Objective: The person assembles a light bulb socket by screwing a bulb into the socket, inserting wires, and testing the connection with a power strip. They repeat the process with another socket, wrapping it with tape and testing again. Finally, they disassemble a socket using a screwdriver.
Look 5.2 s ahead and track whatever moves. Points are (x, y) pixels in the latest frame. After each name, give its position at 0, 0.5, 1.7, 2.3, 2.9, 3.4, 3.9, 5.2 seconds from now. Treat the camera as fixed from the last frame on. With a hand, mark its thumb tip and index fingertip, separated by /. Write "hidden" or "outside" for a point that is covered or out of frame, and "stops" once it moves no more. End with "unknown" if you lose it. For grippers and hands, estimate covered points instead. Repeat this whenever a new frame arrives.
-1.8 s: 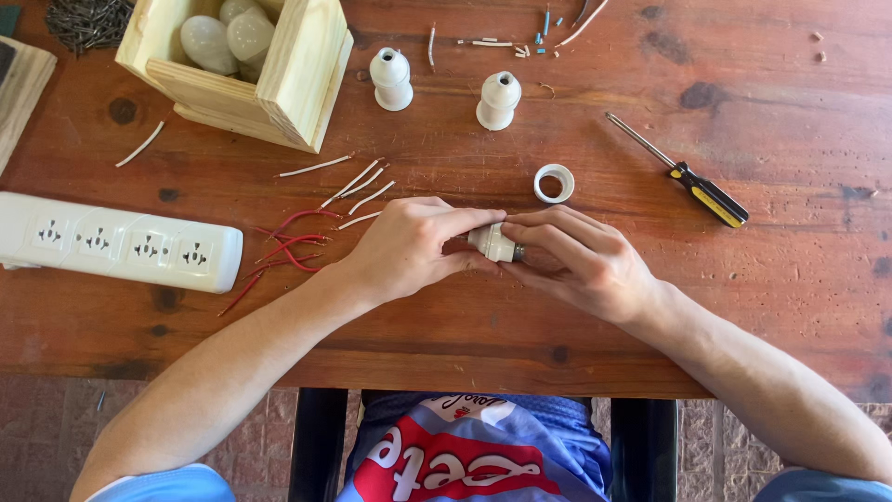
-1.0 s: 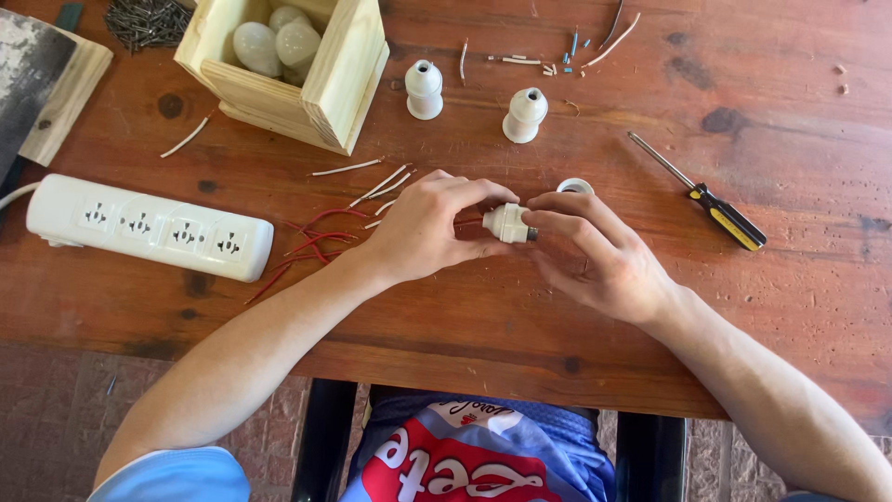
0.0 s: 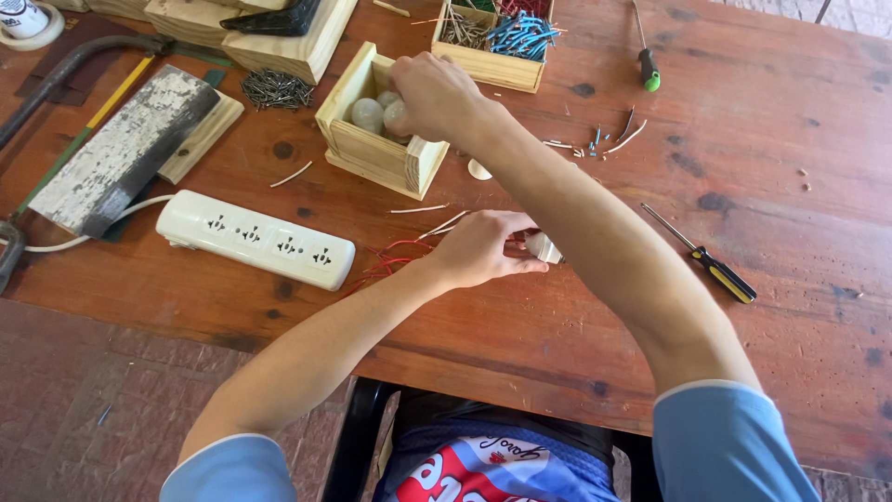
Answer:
white bulb socket with red and white wires: (542, 247) (549, 248) (567, 248) (566, 255) stops
white light bulb: (397, 117) (404, 74) (624, 261) (622, 266) (619, 274) (617, 267) stops
left hand: (546, 270)/(548, 233) (545, 272)/(552, 232) (569, 271)/(572, 224) (566, 278)/(570, 233) stops
right hand: (403, 113)/(410, 113) (384, 83)/(393, 51) (617, 285)/(628, 240) (613, 281)/(625, 246) (619, 288)/(616, 246) (616, 295)/(624, 239) (616, 298)/(609, 250) (616, 291)/(627, 241)

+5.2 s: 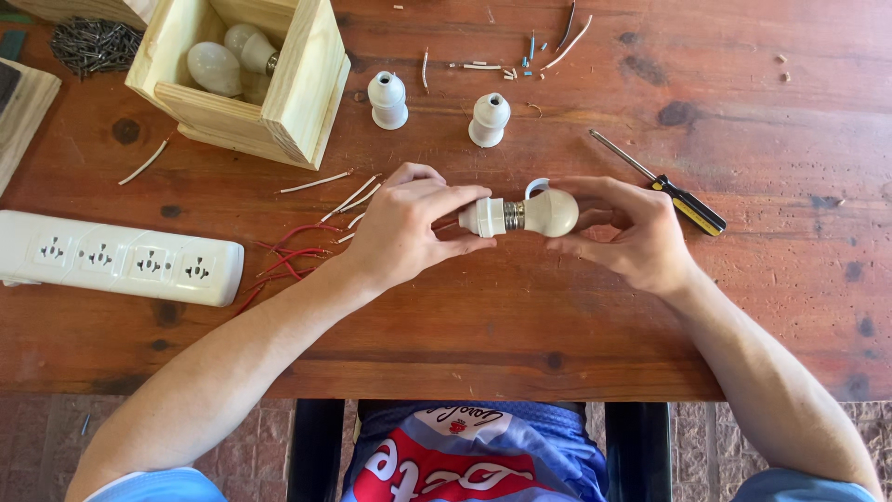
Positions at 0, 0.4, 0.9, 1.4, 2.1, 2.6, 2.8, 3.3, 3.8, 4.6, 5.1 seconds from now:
white bulb socket with red and white wires: (486, 218) (488, 221) (486, 231) (491, 242) (485, 231) (489, 244) (491, 247) (487, 242) (486, 244) (491, 250) (484, 235)
white light bulb: (551, 213) (549, 223) (546, 236) (549, 243) (544, 231) (549, 248) (550, 246) (546, 240) (546, 250) (550, 249) (544, 243)
left hand: (488, 241)/(485, 194) (488, 245)/(492, 197) (496, 259)/(501, 215) (497, 267)/(502, 223) (498, 265)/(494, 207) (499, 274)/(498, 227) (499, 274)/(496, 229) (499, 267)/(495, 224) (498, 272)/(497, 227) (500, 270)/(499, 229) (495, 256)/(495, 212)
right hand: (550, 248)/(557, 185) (543, 256)/(551, 199) (534, 258)/(540, 212) (543, 270)/(542, 227) (537, 261)/(534, 213) (535, 275)/(539, 229) (533, 274)/(534, 232) (531, 265)/(531, 220) (524, 271)/(527, 228) (529, 273)/(532, 237) (527, 268)/(535, 216)

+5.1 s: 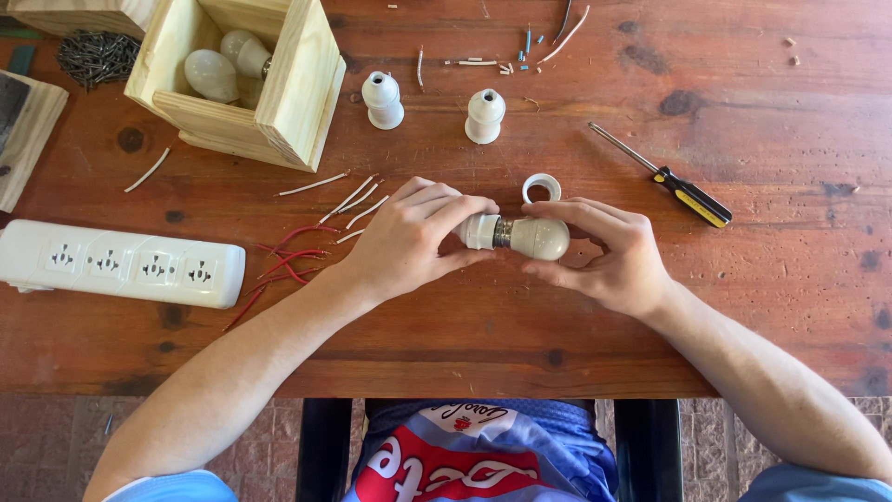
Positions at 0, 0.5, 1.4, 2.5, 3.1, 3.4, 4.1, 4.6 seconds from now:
white bulb socket with red and white wires: (481, 231) (516, 210) (509, 206) (517, 228) (536, 211) (535, 215) (556, 190) (554, 193)
white light bulb: (541, 238) (583, 199) (560, 160) (564, 184) (600, 169) (593, 167) (624, 149) (632, 179)
left hand: (493, 253)/(491, 208) (480, 218)/(479, 195) (491, 236)/(492, 247) (504, 272)/(499, 264) (504, 280)/(503, 250) (505, 291)/(502, 261) (502, 255)/(494, 247) (487, 236)/(480, 237)
right hand: (524, 264)/(531, 211) (575, 199)/(562, 177) (557, 245)/(549, 193) (531, 243)/(520, 197) (545, 231)/(535, 184) (549, 234)/(535, 190) (569, 207)/(565, 163) (563, 213)/(575, 169)

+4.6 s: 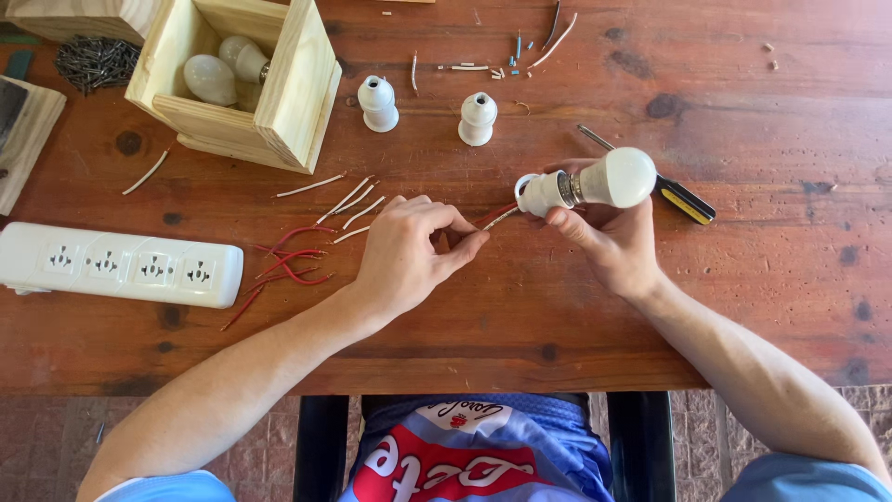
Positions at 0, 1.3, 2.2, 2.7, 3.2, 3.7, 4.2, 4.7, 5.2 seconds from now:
white bulb socket with red and white wires: (545, 192) (248, 236) (192, 272) (176, 291) (190, 303) (210, 282) (149, 272) (149, 258) (163, 239)
white light bulb: (619, 179) (268, 161) (192, 202) (202, 226) (209, 277) (210, 256) (113, 232) (175, 199) (166, 185)
left hand: (481, 235)/(474, 236) (235, 290)/(251, 263) (212, 320)/(197, 307) (210, 310)/(160, 276) (237, 290)/(201, 272) (249, 279)/(202, 251) (148, 294)/(128, 245) (119, 302)/(86, 254) (173, 278)/(173, 266)
right hand: (554, 212)/(565, 170) (256, 250)/(227, 204) (179, 269)/(172, 228) (186, 278)/(166, 212) (207, 316)/(180, 263) (211, 314)/(179, 201) (196, 297)/(188, 279) (180, 272)/(177, 240) (184, 260)/(178, 232)

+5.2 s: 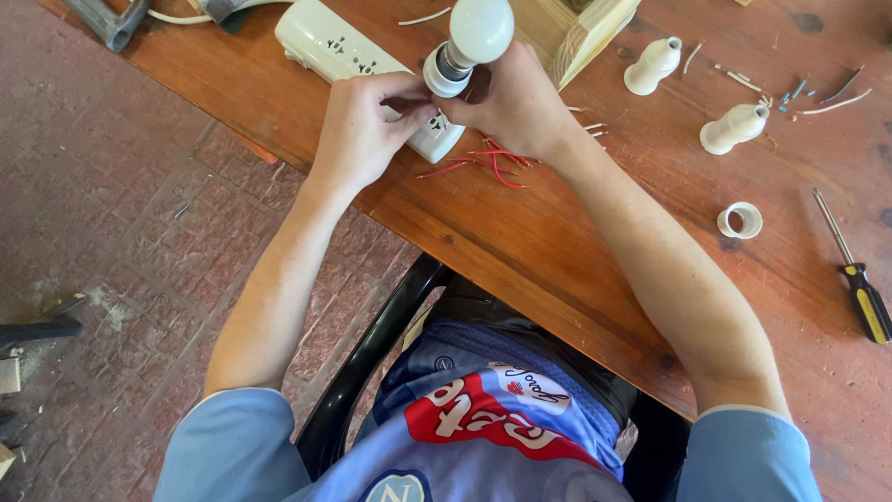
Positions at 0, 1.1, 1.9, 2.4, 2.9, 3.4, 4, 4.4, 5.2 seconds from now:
white bulb socket with red and white wires: (446, 72) (447, 85) (457, 101) (461, 102) (460, 104) (460, 103) (577, 48) (754, 184) outside
white light bulb: (479, 29) (490, 59) (507, 81) (509, 82) (510, 80) (509, 83) outside (770, 120) (839, 130)
left hand: (432, 109)/(439, 99) (431, 109)/(433, 102) (428, 112)/(427, 107) (429, 113)/(429, 110) (433, 114)/(430, 110) (431, 116)/(429, 111) (530, 107)/(527, 103) (774, 135)/(820, 55) (739, 165)/(767, 119)
right hand: (442, 100)/(458, 74) (437, 112)/(436, 86) (437, 126)/(443, 107) (441, 128)/(445, 108) (464, 117)/(473, 114) (464, 122)/(478, 127) (535, 92)/(544, 66) (692, 204)/(707, 197) (848, 196)/(880, 151)

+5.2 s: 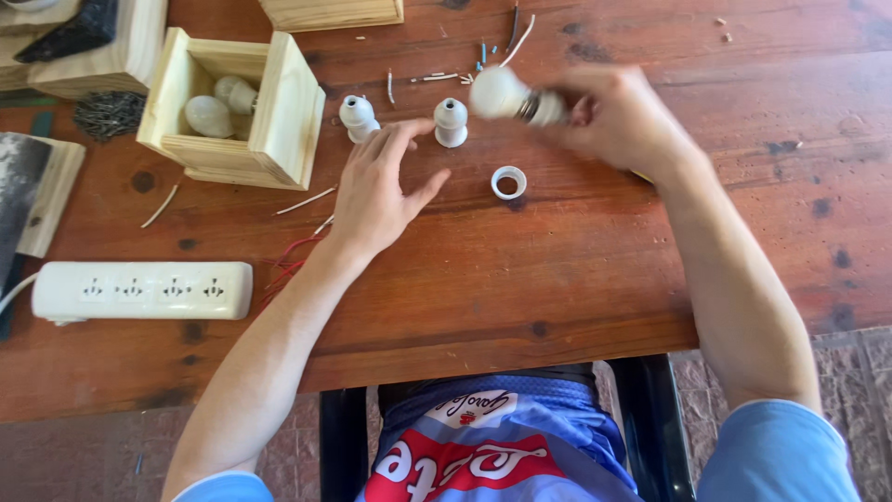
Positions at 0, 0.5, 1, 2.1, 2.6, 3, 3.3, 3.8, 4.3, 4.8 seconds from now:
white bulb socket with red and white wires: (545, 109) (702, 57) (679, 74) stops
white light bulb: (498, 95) (659, 38) (647, 50) stops
white plastic bulb socket: (450, 123) (450, 123) (450, 123) (442, 137) (459, 163) (460, 167) (467, 172) (476, 181) (457, 212) (448, 203)
left hand: (447, 171)/(432, 131) (429, 161)/(428, 137) (429, 163)/(427, 142) (445, 155)/(452, 114) (465, 191)/(448, 139) (464, 192)/(446, 140) (460, 192)/(451, 147) (456, 189)/(454, 153) (421, 204)/(422, 203) (418, 214)/(420, 215)
right hand: (543, 132)/(533, 91) (669, 85)/(703, 44) (639, 66)/(667, 29) (477, 156)/(455, 133) (474, 167)/(469, 137) (476, 181)/(485, 173) (466, 185)/(469, 157) (469, 166)/(462, 149) (450, 201)/(460, 194) (447, 232)/(450, 185)

